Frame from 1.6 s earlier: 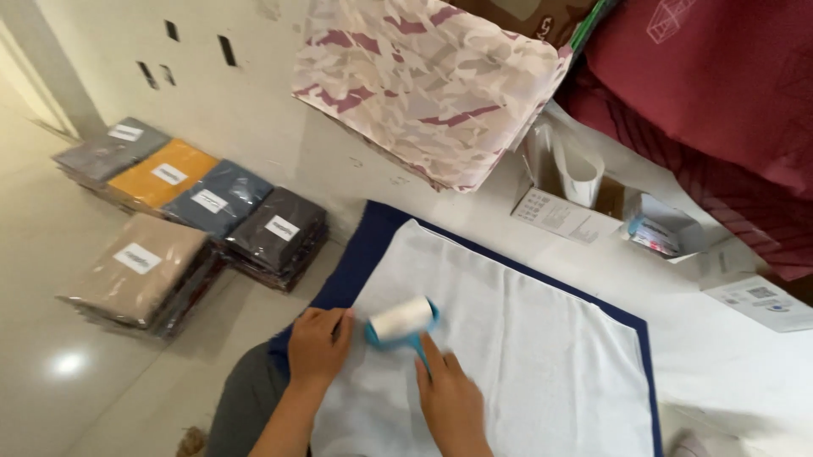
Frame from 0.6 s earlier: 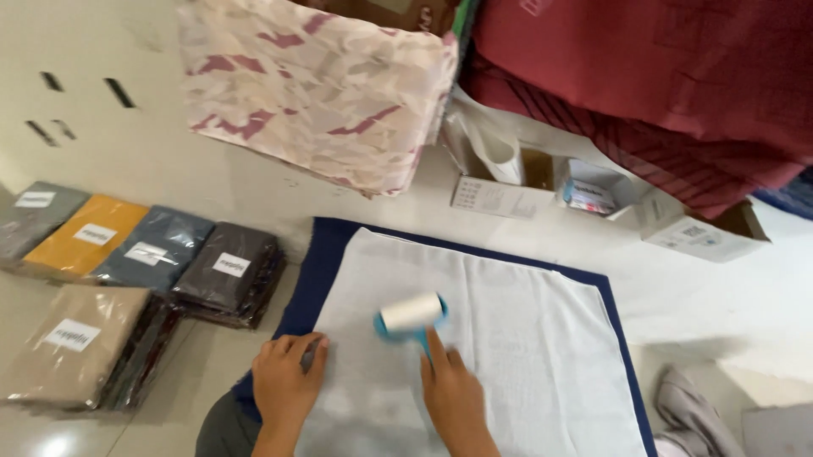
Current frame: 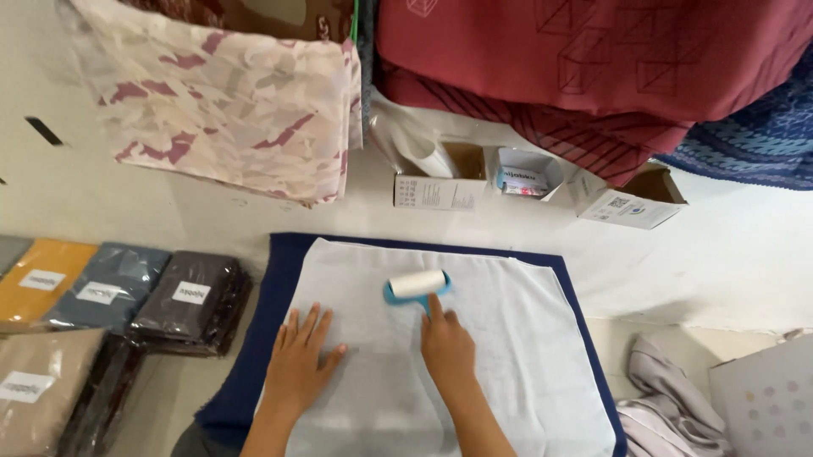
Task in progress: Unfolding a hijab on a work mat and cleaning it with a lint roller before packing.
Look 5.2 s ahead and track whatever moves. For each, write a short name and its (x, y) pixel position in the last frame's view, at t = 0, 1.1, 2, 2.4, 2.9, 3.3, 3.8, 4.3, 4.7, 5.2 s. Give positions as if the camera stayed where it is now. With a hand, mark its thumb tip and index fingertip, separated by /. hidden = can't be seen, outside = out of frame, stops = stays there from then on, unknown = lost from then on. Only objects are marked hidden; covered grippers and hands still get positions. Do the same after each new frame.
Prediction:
blue-handled lint roller: (420, 292) (476, 285) (576, 393) (526, 265) outside (552, 282) (593, 375) (749, 270) (715, 206) (684, 207)
left hand: (344, 347)/(326, 311) (343, 348)/(325, 313) (348, 351)/(330, 314) (345, 349)/(327, 311) (346, 348)/(329, 311) (345, 348)/(326, 313) (345, 346)/(328, 313) (343, 343)/(326, 308) (343, 337)/(325, 306) (261, 387)/(266, 385)
right hand: (425, 319)/(434, 296) (478, 309)/(491, 289) (588, 432)/(599, 404) (534, 284)/(544, 268) outside (560, 303)/(571, 288) (601, 416)/(616, 385) (785, 333)/(793, 294) (756, 218)/(736, 202) (659, 439)/(644, 451)

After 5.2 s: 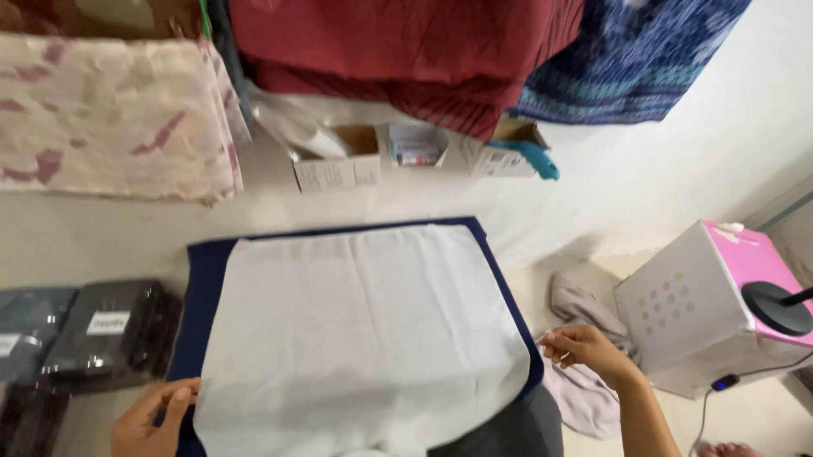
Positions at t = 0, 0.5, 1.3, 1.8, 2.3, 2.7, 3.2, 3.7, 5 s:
white hijab: (362, 340) (364, 344) (364, 352) (356, 344) (350, 306) (351, 305) (346, 299) (356, 330) (363, 319)
left hand: (188, 394)/(194, 393) (215, 431)/(194, 433) (173, 423)/(183, 432) (132, 270)/(141, 270) (192, 238)/(194, 244) (222, 246)/(215, 249) (184, 278)/(169, 275) (247, 428)/(232, 455) (189, 427)/(176, 409)
right hand: (551, 334)/(543, 348) (516, 358)/(520, 367) (541, 339)/(533, 334) (531, 195)/(527, 204) (468, 198)/(470, 206) (459, 207)/(466, 214) (502, 236)/(503, 238) (501, 372)/(504, 395) (523, 348)/(522, 352)

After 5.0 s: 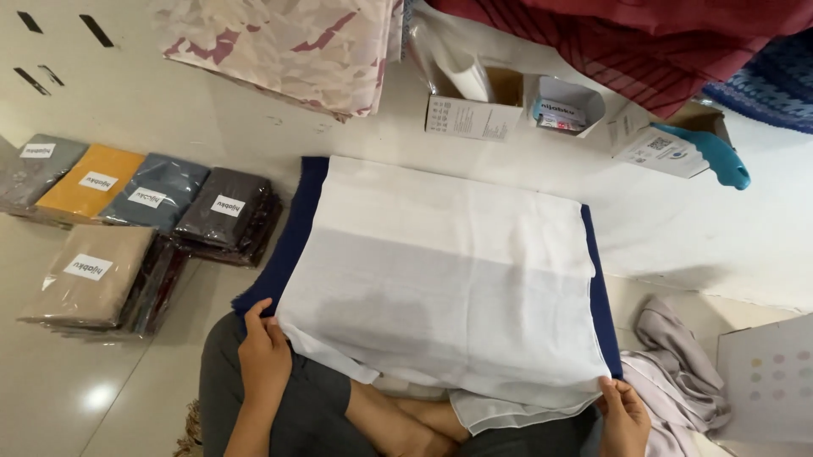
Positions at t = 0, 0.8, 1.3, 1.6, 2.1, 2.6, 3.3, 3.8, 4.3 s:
white hijab: (445, 286) (434, 290) (446, 297) (440, 286) (440, 286) (440, 286) (437, 281) (454, 274) (476, 267)
left hand: (273, 324)/(266, 303) (271, 326)/(258, 301) (353, 295)/(347, 263) (351, 295)/(345, 263) (344, 292)/(339, 255) (339, 298)/(335, 262) (334, 294)/(328, 261) (333, 295)/(325, 263) (354, 273)/(347, 241)
right hand: (608, 382)/(605, 385) (610, 387)/(625, 380) (628, 394)/(643, 377) (664, 415)/(674, 407) (492, 321)/(501, 286) (595, 313)/(623, 291) (604, 293)/(603, 308) (601, 293)/(616, 293) (514, 301)/(532, 273)

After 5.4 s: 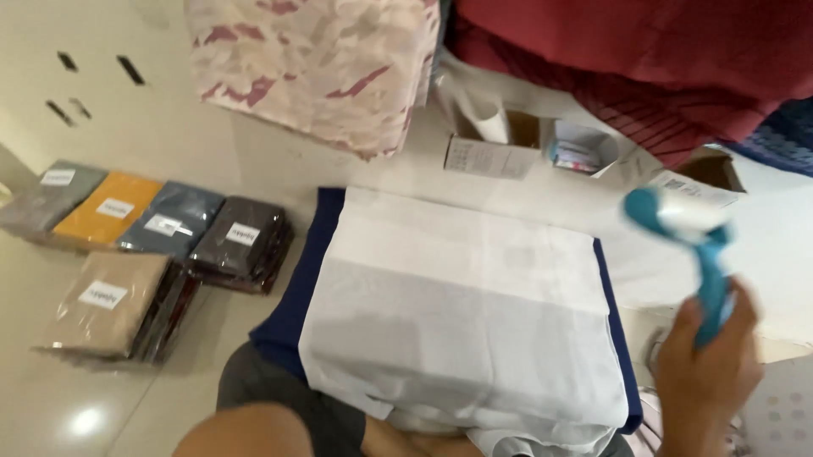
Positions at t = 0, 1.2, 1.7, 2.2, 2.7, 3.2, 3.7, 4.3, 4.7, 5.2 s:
blue-handled lint roller: (692, 241) (461, 347) (458, 329) (440, 290) (403, 218) (473, 351) (427, 240) (479, 291) (469, 254) (528, 361)
right hand: (696, 301)/(733, 280) (486, 390)/(497, 354) (481, 377)/(488, 338) (448, 332)/(448, 301) (411, 244)/(412, 225) (488, 391)/(488, 357) (435, 270)/(439, 244) (481, 329)/(489, 302) (473, 286)/(480, 261) (535, 407)/(545, 376)

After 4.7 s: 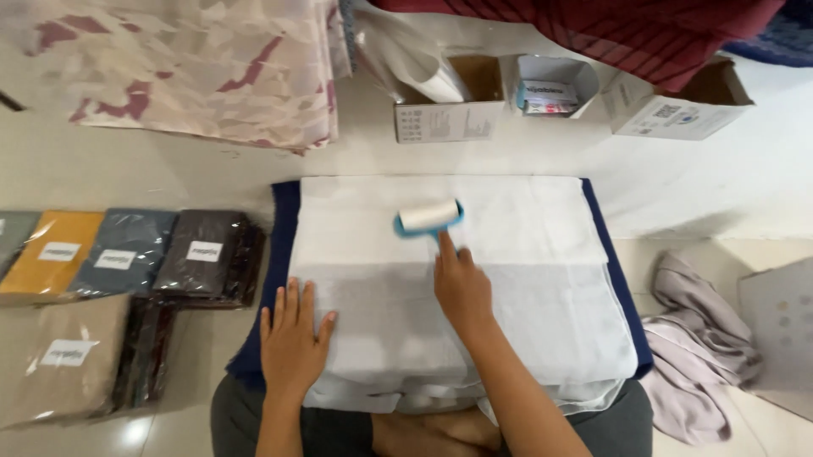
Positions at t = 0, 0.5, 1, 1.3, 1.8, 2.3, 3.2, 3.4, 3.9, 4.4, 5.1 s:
blue-handled lint roller: (432, 226) (510, 328) (478, 228) (536, 379) (522, 208) (572, 377) (600, 300) (631, 353) (352, 271) (444, 345) (328, 250)
left hand: (332, 316)/(305, 285) (334, 320)/(308, 288) (332, 320)/(305, 290) (332, 322)/(306, 291) (330, 328)/(304, 296) (330, 329)/(305, 297) (333, 317)/(308, 285) (329, 314)/(303, 283) (298, 311)/(293, 292) stops
right hand: (441, 261)/(445, 231) (522, 376)/(528, 342) (484, 265)/(492, 236) (555, 434)/(559, 391) (524, 242)/(535, 217) (580, 431)/(593, 398) (610, 340)/(624, 309) (647, 404)/(655, 367) (379, 295)/(366, 272) (474, 381)/(460, 352) (352, 279)/(343, 253)

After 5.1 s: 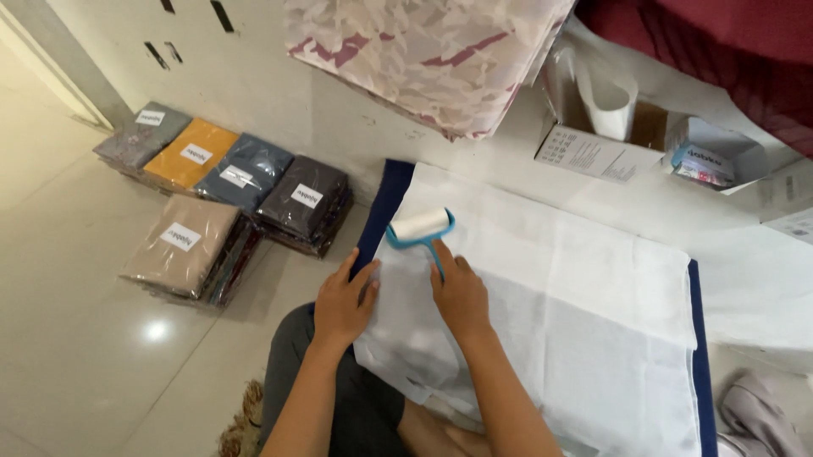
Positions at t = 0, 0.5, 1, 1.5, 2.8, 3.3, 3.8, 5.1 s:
blue-handled lint roller: (424, 236) (507, 354) (466, 196) (503, 400) (517, 332) (495, 238) (545, 385) (537, 252)
left hand: (374, 281)/(377, 262) (414, 265)/(418, 237) (430, 245)/(421, 219) (433, 251)/(426, 225) (429, 255)/(419, 226) stops
right hand: (437, 271)/(437, 244) (519, 403)/(525, 372) (463, 232)/(475, 205) (515, 451)/(510, 425) (519, 382)/(530, 349) (496, 276)/(503, 247) (546, 441)/(552, 404) (539, 297)/(549, 265)

